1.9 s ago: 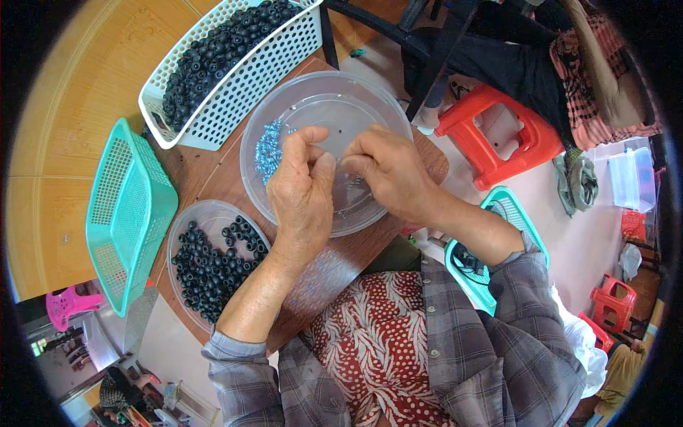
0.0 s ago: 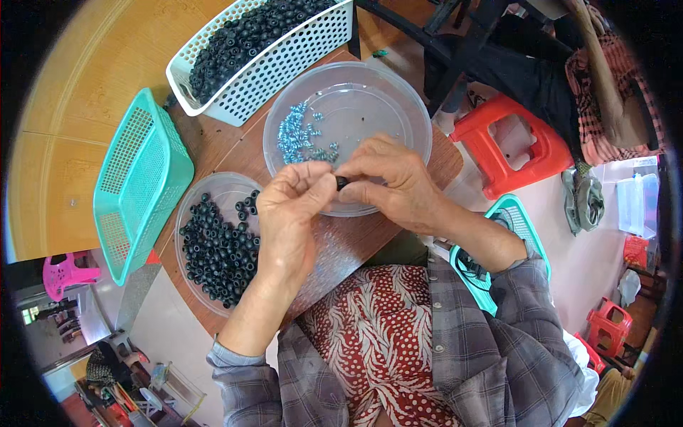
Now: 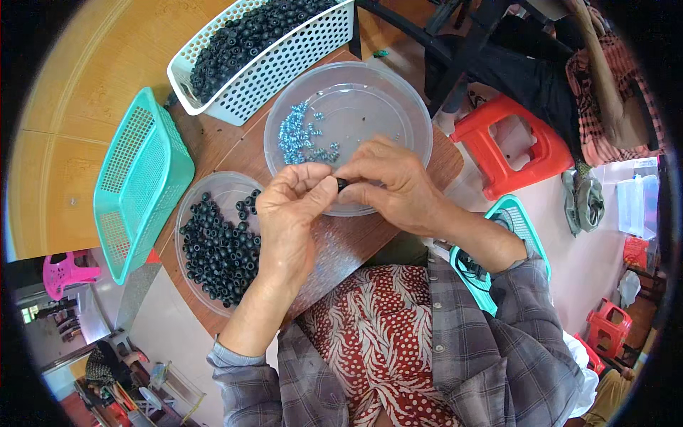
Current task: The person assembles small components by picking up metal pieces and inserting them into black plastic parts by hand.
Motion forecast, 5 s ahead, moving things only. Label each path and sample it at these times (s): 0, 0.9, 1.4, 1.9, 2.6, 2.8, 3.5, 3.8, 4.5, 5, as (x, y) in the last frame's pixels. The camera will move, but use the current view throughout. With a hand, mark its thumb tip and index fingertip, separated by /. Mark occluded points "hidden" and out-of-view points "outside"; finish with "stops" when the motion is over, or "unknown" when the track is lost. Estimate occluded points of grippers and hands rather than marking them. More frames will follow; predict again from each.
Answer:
black plastic socket part: (341, 185) (329, 203) (326, 213) (312, 223) (291, 223) (291, 229) (286, 270) (282, 296) (283, 307) (257, 293)
small metal insert: hidden hidden hidden hidden hidden hidden hidden (282, 296) (283, 307) (257, 293)
left hand: (325, 178)/(324, 171) (312, 202)/(320, 196) (311, 213)/(314, 205) (301, 227)/(302, 217) (284, 229)/(283, 219) (286, 236)/(283, 225) (283, 275)/(277, 263) (281, 306)/(273, 291) (282, 316)/(273, 302) (256, 300)/(249, 292)
right hand: (346, 199)/(343, 182) (331, 189)/(334, 195) (338, 162)/(340, 159) (356, 90)/(352, 86) (309, 199)/(317, 201) (295, 233)/(305, 232) (278, 269)/(300, 263) (275, 255)/(291, 256) (257, 227)/(255, 228) (249, 261)/(233, 259)

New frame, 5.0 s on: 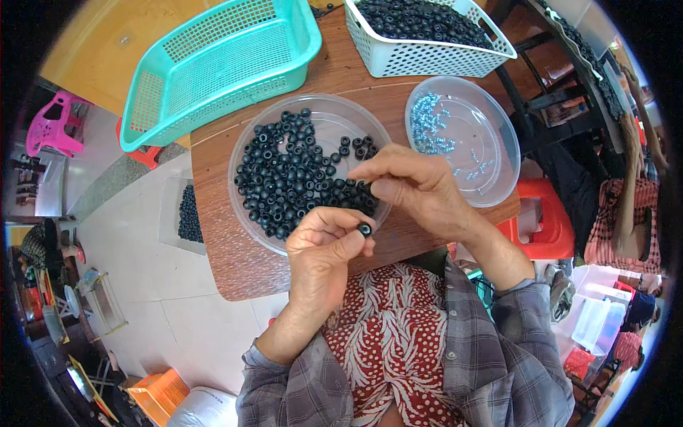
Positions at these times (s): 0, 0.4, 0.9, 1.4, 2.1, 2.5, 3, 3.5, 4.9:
black plastic socket part: (364, 230) (358, 218) (360, 215) (359, 216) (355, 215) (362, 221) (368, 224) (364, 203) (372, 208)
black plastic cap part: (368, 189) (366, 210) (369, 211) (365, 213) (361, 213) (366, 220) (371, 223) (370, 201) hidden
left hand: (359, 236)/(352, 225) (351, 224)/(342, 214) (356, 222)/(343, 210) (357, 224)/(342, 211) (351, 223)/(334, 208) (360, 229)/(344, 217) (368, 232)/(356, 226) (360, 204)/(348, 197) (358, 210)/(348, 196)
right hand: (374, 193)/(358, 180) (372, 217)/(362, 206) (372, 222)/(369, 206) (370, 225)/(372, 209) (371, 222)/(369, 209) (373, 222)/(364, 198) (375, 230)/(364, 218) (379, 208)/(377, 198) (376, 221)/(384, 201)

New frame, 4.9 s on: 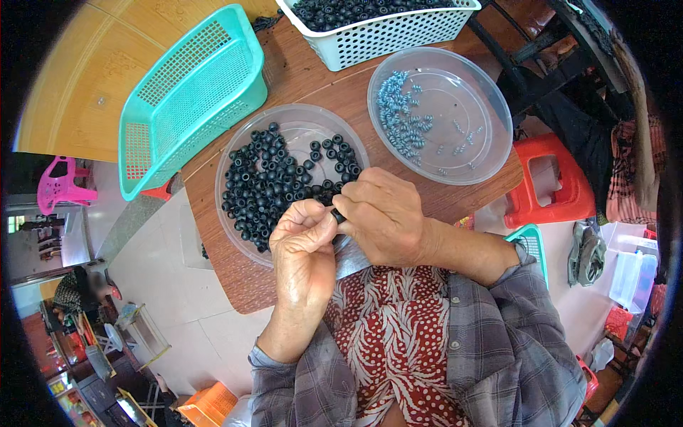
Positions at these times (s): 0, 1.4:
left hand: (324, 220)/(314, 208) (308, 216)/(298, 198)
right hand: (345, 228)/(344, 209) (344, 185)/(344, 158)

